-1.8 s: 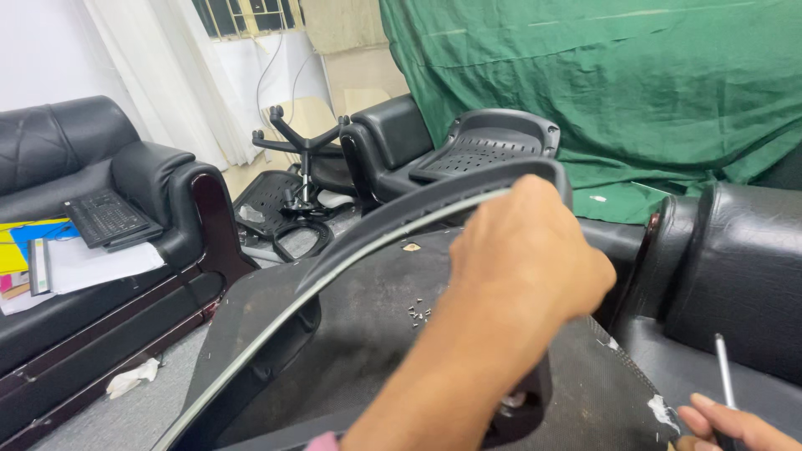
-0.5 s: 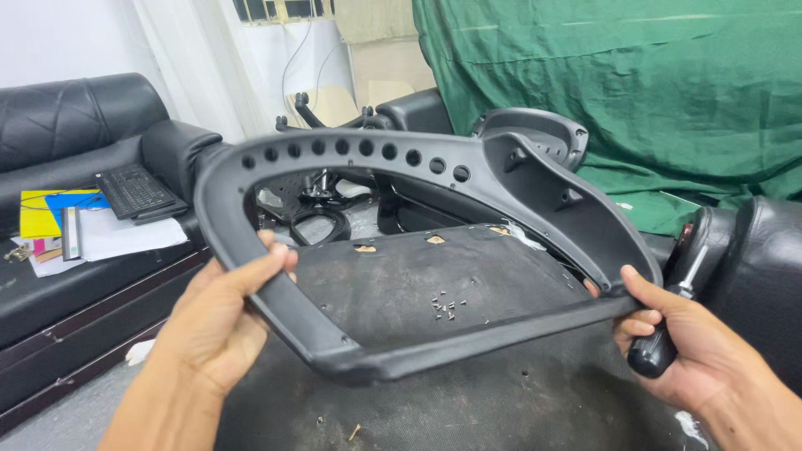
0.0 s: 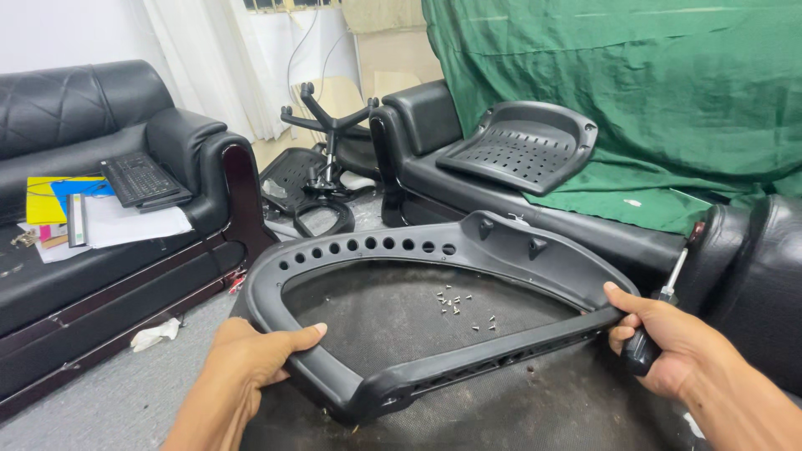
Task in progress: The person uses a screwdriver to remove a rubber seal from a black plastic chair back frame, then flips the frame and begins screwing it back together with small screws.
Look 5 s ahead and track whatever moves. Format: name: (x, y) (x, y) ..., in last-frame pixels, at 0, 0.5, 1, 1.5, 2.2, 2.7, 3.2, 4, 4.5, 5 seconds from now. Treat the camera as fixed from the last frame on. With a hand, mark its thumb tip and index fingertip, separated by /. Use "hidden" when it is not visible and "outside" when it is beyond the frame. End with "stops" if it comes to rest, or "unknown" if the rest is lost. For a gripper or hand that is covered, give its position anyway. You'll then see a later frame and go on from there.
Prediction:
black plastic chair back frame: (426, 258) (418, 258) (409, 259) stops
black-handled screwdriver: (654, 319) (655, 312) (629, 267) (567, 256) (570, 259) (565, 258) (566, 255) (533, 248) (492, 275) (490, 268)
left hand: (318, 328)/(293, 337) (336, 332)/(298, 296) (364, 347)/(353, 342) (419, 343)/(409, 339) (478, 324)/(474, 321) (391, 412)/(394, 404) (381, 415)/(387, 409) (385, 410)/(385, 412) (381, 415)/(385, 417) (380, 413)/(382, 409)
right hand: (611, 285)/(622, 300) (606, 291)/(619, 306) (592, 298)/(624, 292) (530, 249)/(535, 272) (535, 249)/(535, 273) (534, 249)/(535, 270) (531, 247)/(533, 268) (518, 247)/(504, 261) (504, 302)/(511, 272) (502, 243)/(527, 191)

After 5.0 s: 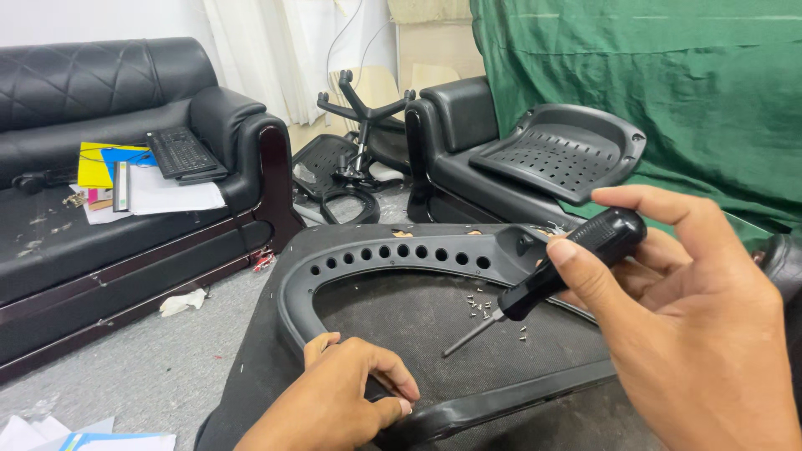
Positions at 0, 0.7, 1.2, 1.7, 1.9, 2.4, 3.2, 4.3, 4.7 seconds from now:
black-handled screwdriver: (545, 278) (506, 306) (475, 311) (464, 316) (461, 316) (455, 320) (439, 328) stops
left hand: (406, 412)/(408, 407) (401, 401)/(385, 399) stops
right hand: (563, 253)/(596, 198) (519, 275)/(543, 199) (480, 284)/(498, 207) (466, 293)/(482, 216) (461, 292)/(477, 216) (454, 298)/(470, 221) (439, 302)/(442, 227) (463, 286)/(454, 236) (460, 287)/(459, 244)

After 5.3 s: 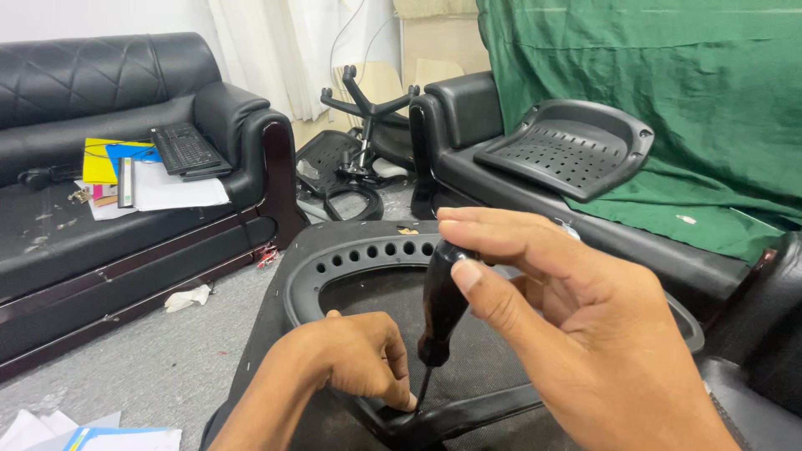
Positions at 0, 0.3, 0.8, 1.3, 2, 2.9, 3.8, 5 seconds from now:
black-handled screwdriver: (440, 319) (452, 321) (438, 325) (450, 331) (449, 325) (460, 328) (461, 342) (454, 354)
right hand: (474, 286)/(464, 241) (465, 273)/(474, 239) (464, 287)/(447, 242) (451, 278)/(463, 242) (466, 292)/(468, 255) (467, 290)/(466, 224) (467, 311)/(472, 244) (460, 324)/(470, 271)

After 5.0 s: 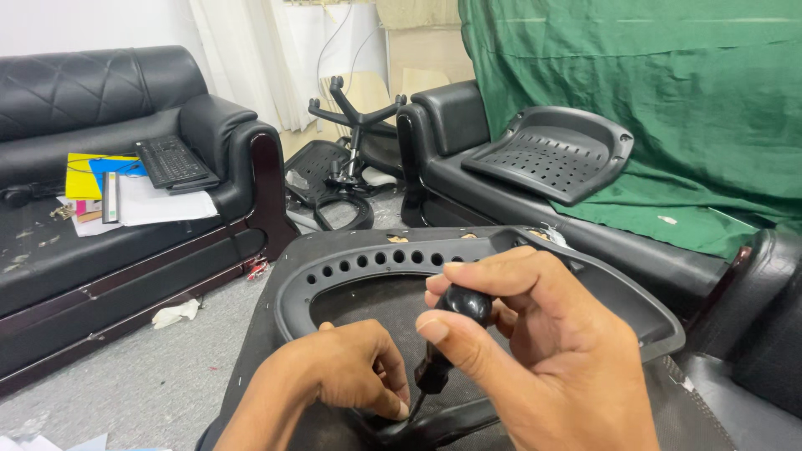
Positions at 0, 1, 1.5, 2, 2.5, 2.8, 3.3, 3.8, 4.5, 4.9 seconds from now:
black-handled screwdriver: (439, 357) (457, 333) (448, 338) (451, 332) (442, 331) (445, 337) (438, 341) (441, 339) (446, 336) (448, 329)
right hand: (444, 328)/(453, 276) (470, 319)/(469, 247) (463, 320)/(460, 234) (461, 299)/(461, 224) (461, 321)/(455, 240) (432, 325)/(439, 242) (436, 325)/(440, 244) (436, 340)/(445, 259) (441, 326)/(460, 256) (461, 312)/(467, 246)

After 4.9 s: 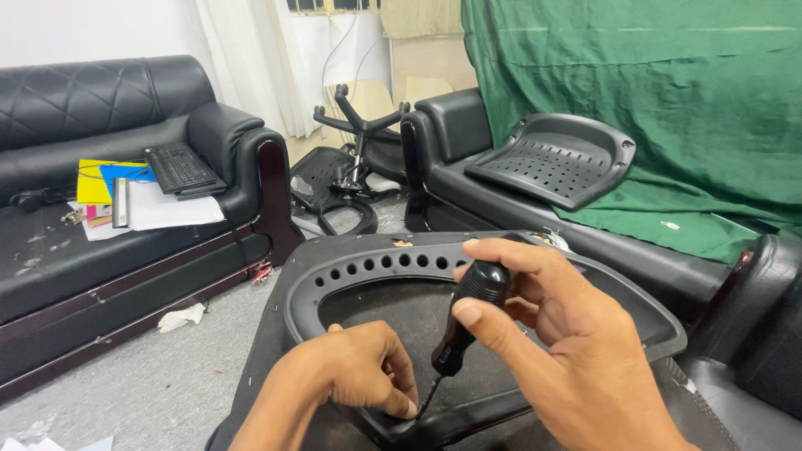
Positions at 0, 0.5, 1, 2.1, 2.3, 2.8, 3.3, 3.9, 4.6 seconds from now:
black-handled screwdriver: (456, 337) (453, 339) (451, 332) (455, 351) (456, 348) (461, 341) (483, 336) (468, 345) (444, 348)
left hand: (405, 417)/(404, 406) (406, 421)/(404, 410) (408, 421)/(406, 410) (408, 422)/(407, 413) (409, 422)/(407, 411) (412, 417)/(409, 410) (404, 435)/(408, 415) stops
right hand: (468, 320)/(474, 254) (473, 335)/(480, 261) (470, 327)/(476, 260) (456, 337)/(463, 259) (455, 340)/(466, 247) (457, 329)/(482, 244) (492, 306)/(519, 228) (469, 320)/(488, 237) (450, 325)/(459, 256)

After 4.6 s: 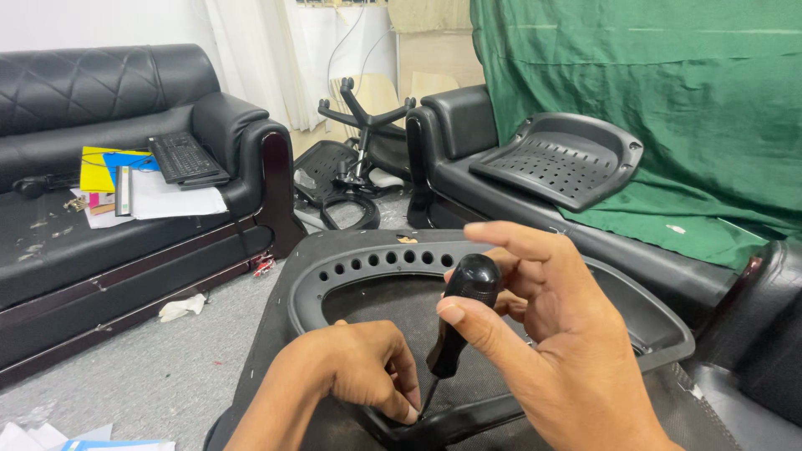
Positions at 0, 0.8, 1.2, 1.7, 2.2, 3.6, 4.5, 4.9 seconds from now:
black-handled screwdriver: (450, 338) (452, 342) (542, 265) (525, 297) (550, 317) (548, 320) stops
left hand: (405, 422)/(409, 409) (408, 424)/(412, 411) (417, 416)/(407, 407) (476, 312)/(461, 297) (485, 320)/(479, 309) (491, 318)/(485, 309) (487, 315)/(478, 308) (487, 314)/(477, 308)
right hand: (456, 315)/(467, 245) (462, 326)/(470, 256) (582, 225)/(611, 190) (491, 283)/(504, 283) (504, 292)/(517, 294) (501, 298)/(515, 300) stops

